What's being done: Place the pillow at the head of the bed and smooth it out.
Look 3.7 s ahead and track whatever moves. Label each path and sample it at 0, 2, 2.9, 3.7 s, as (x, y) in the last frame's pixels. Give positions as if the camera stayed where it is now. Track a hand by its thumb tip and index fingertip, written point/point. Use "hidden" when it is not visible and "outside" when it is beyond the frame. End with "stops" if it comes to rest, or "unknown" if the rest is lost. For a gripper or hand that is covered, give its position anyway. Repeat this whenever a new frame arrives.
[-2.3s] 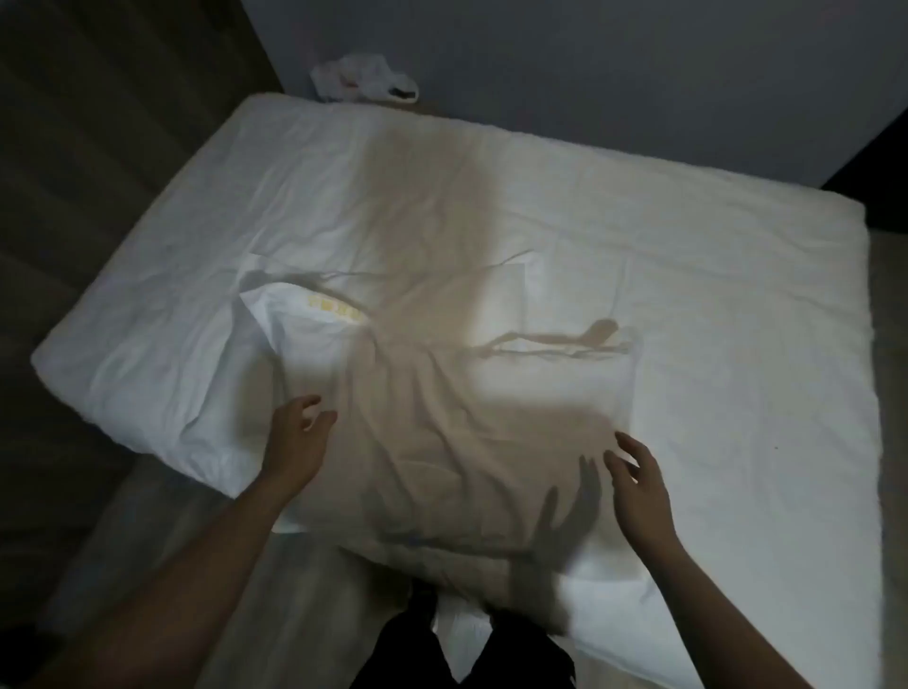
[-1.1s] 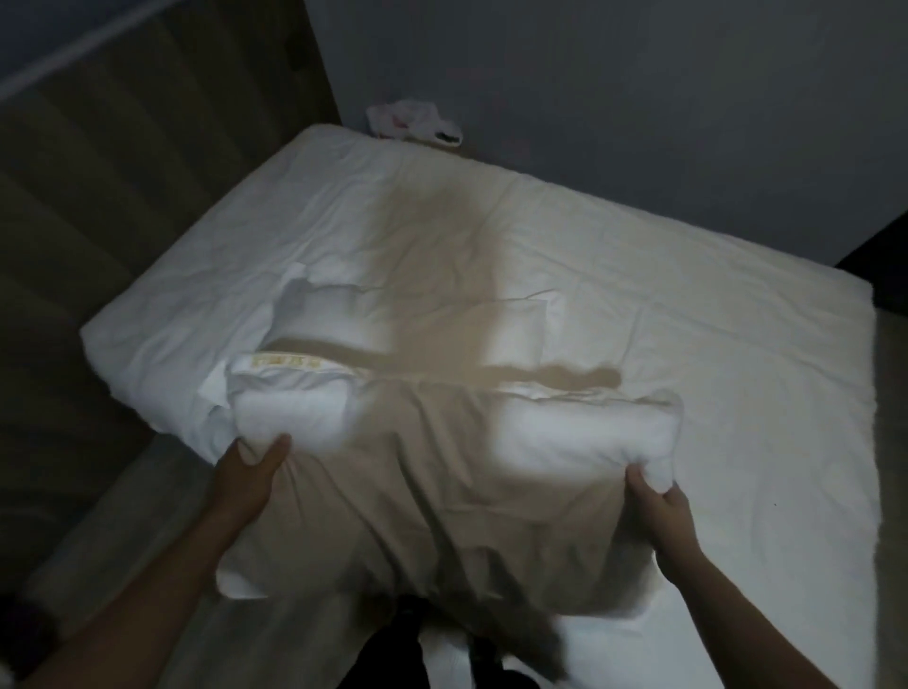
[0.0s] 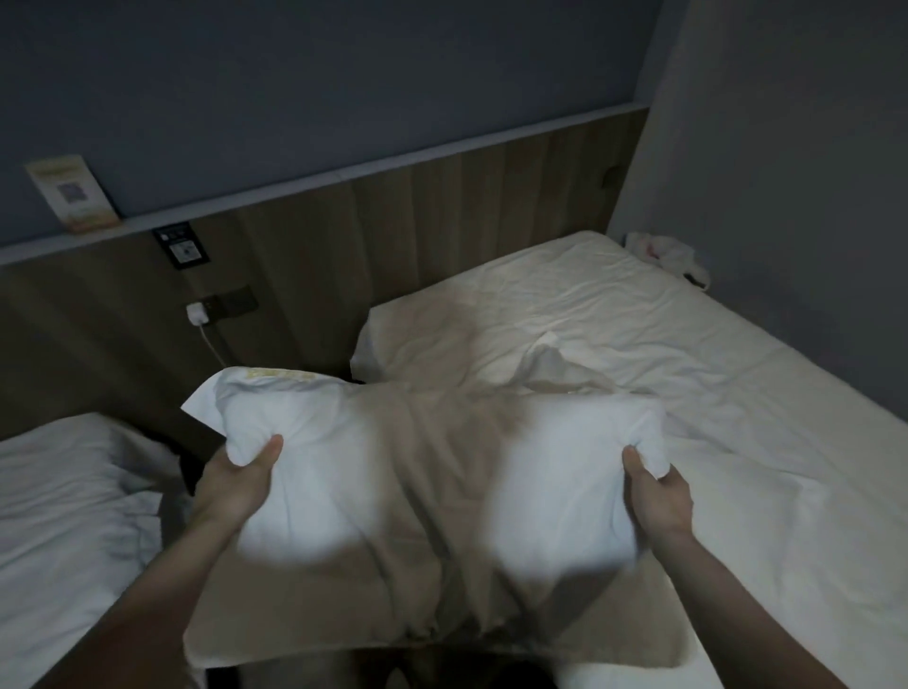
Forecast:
white pillow with yellow logo: (437, 511) (419, 258) (416, 257) (413, 240)
left hand: (279, 426)/(256, 441) (348, 261)/(338, 277) (341, 243)/(336, 250) (330, 230)/(320, 243)
right hand: (631, 449)/(638, 462) (485, 237)/(501, 234) (432, 228)/(439, 222) (437, 211)/(442, 209)

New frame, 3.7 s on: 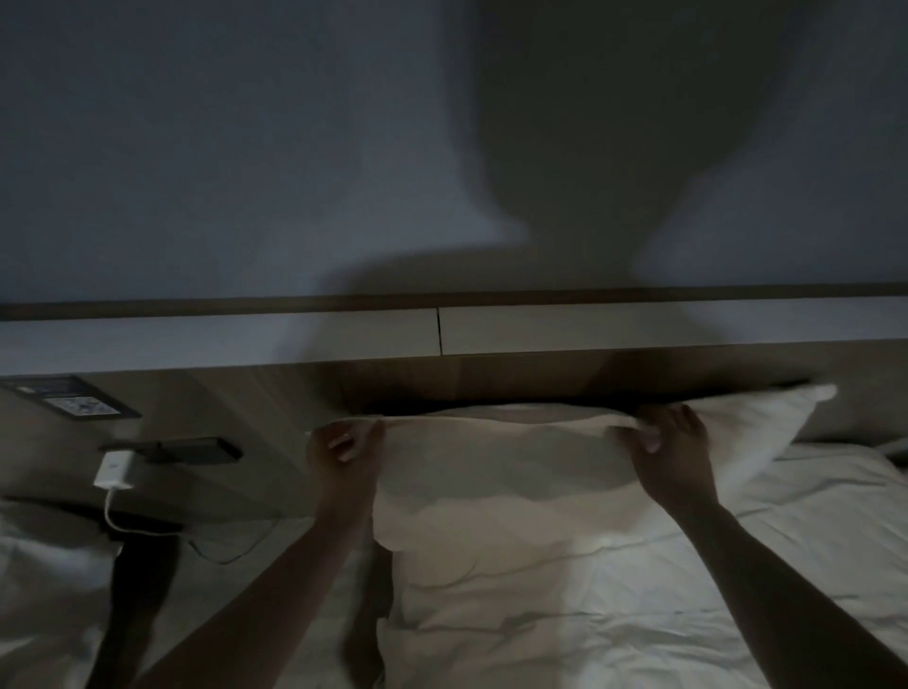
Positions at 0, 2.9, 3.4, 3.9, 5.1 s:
white pillow with yellow logo: (546, 476) hidden hidden (548, 477) (525, 477)

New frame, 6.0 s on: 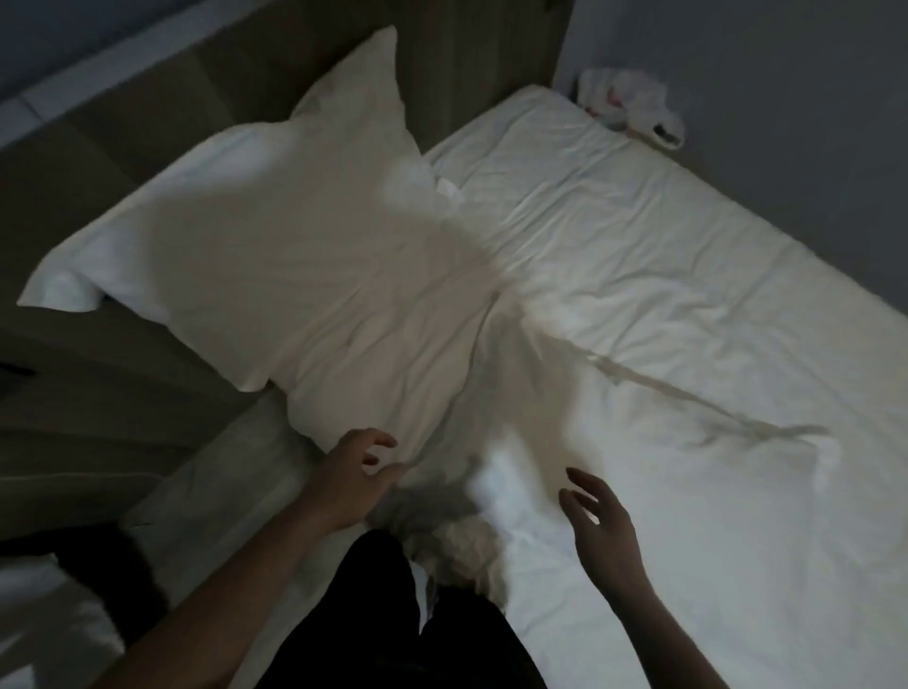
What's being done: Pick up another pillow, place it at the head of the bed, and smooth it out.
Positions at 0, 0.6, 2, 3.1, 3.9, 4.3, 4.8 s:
white pillow with yellow logo: (624, 490) (624, 490) (665, 605) outside outside outside outside
left hand: (402, 467)/(397, 449) (426, 477)/(434, 476) (582, 578)/(508, 524) outside outside outside outside
right hand: (563, 492)/(564, 468) (656, 645)/(643, 620) outside outside outside outside outside

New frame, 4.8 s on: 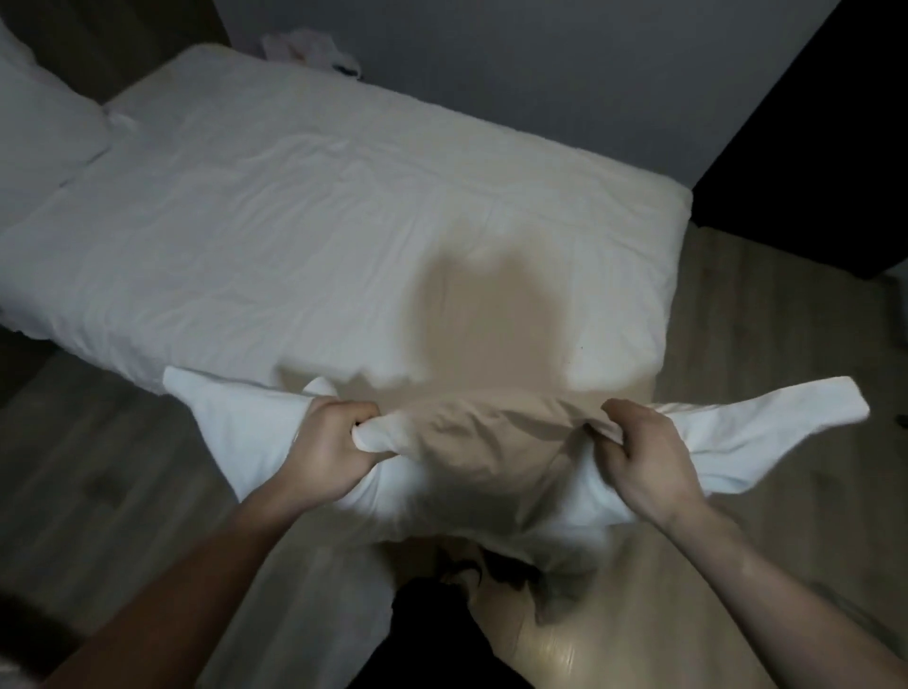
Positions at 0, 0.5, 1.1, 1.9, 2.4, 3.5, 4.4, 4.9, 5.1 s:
white pillow with yellow logo: (475, 469) (592, 399) (797, 323) (769, 114) (802, 65) outside outside outside outside
left hand: (402, 443)/(353, 446) (516, 416)/(513, 413) (717, 362)/(763, 358) (731, 154)/(750, 144) (797, 86)/(826, 86) (730, 0)/outside outside outside outside
right hand: (600, 429)/(620, 443) (679, 348)/(679, 352) (817, 232)/(824, 231) (780, 48)/(782, 51) (748, 11)/outside outside outside outside outside

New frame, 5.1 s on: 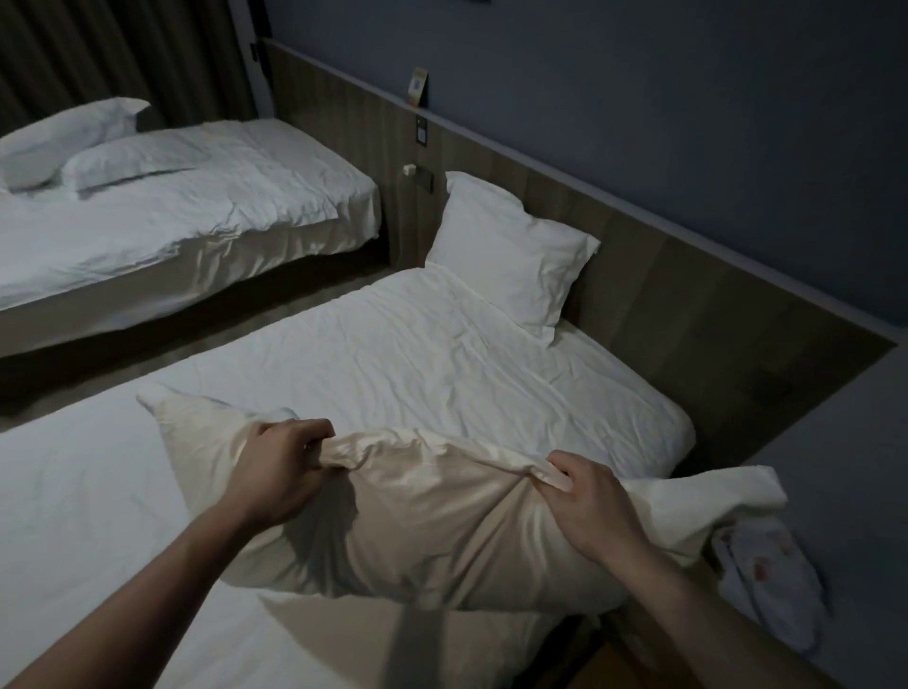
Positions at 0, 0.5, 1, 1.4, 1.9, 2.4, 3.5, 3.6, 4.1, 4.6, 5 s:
white pillow with yellow logo: (433, 519) (504, 454) (580, 409) (625, 379) (653, 370) (646, 361) (645, 344) (609, 303) stops
left hand: (334, 467)/(321, 461) (436, 386)/(422, 378) (539, 339)/(528, 324) (600, 316)/(592, 304) (636, 300)/(637, 296) (631, 303)/(606, 305) (612, 287)/(604, 294) (592, 287)/(584, 294) (533, 286)/(513, 295) (535, 274)/(513, 278) (532, 289)/(520, 278)
right hand: (533, 469)/(564, 492) (603, 421)/(625, 440) (670, 384)/(691, 398) (704, 350)/(705, 363) (721, 353)/(726, 359) (692, 328)/(712, 325) (682, 318)/(698, 300) (667, 302)/(676, 283) (556, 242)/(569, 222) (552, 234)/(550, 232) (561, 240)/(562, 239)

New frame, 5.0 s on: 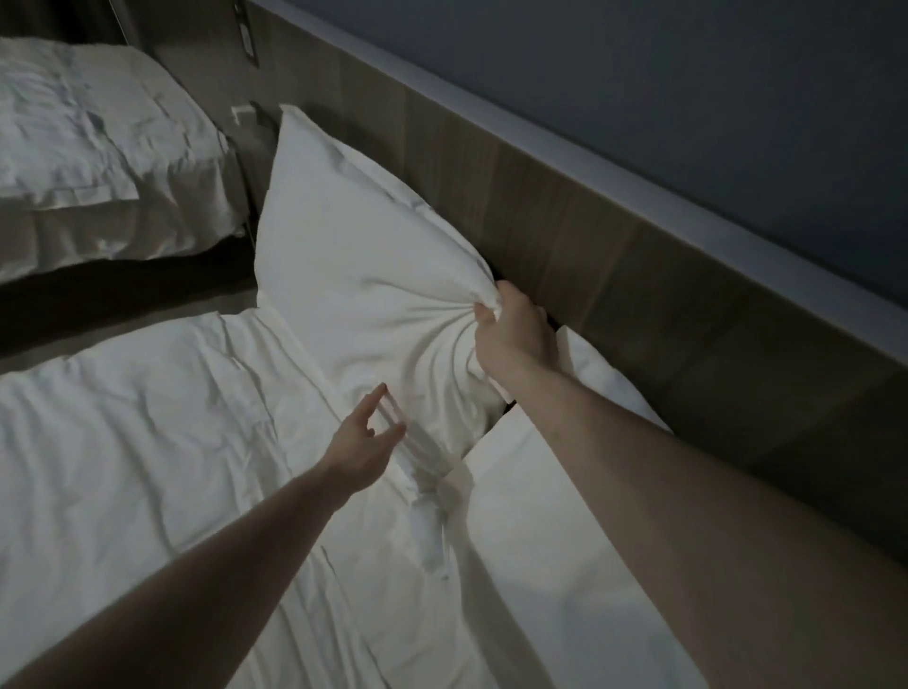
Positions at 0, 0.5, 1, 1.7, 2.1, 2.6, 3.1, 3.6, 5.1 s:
white pillow with yellow logo: (603, 547) (603, 547) outside outside outside outside outside outside outside
left hand: (405, 424)/(383, 385) (431, 556)/(414, 504) (576, 675)/(503, 594) (803, 555)/(637, 489) (709, 553)/(675, 582) (702, 533)/(737, 573) (739, 555)/(744, 610) (706, 555)/(731, 613) (492, 577)/(490, 576)
right hand: (482, 306)/(489, 300) (611, 497)/(640, 419) outside outside outside outside outside outside outside

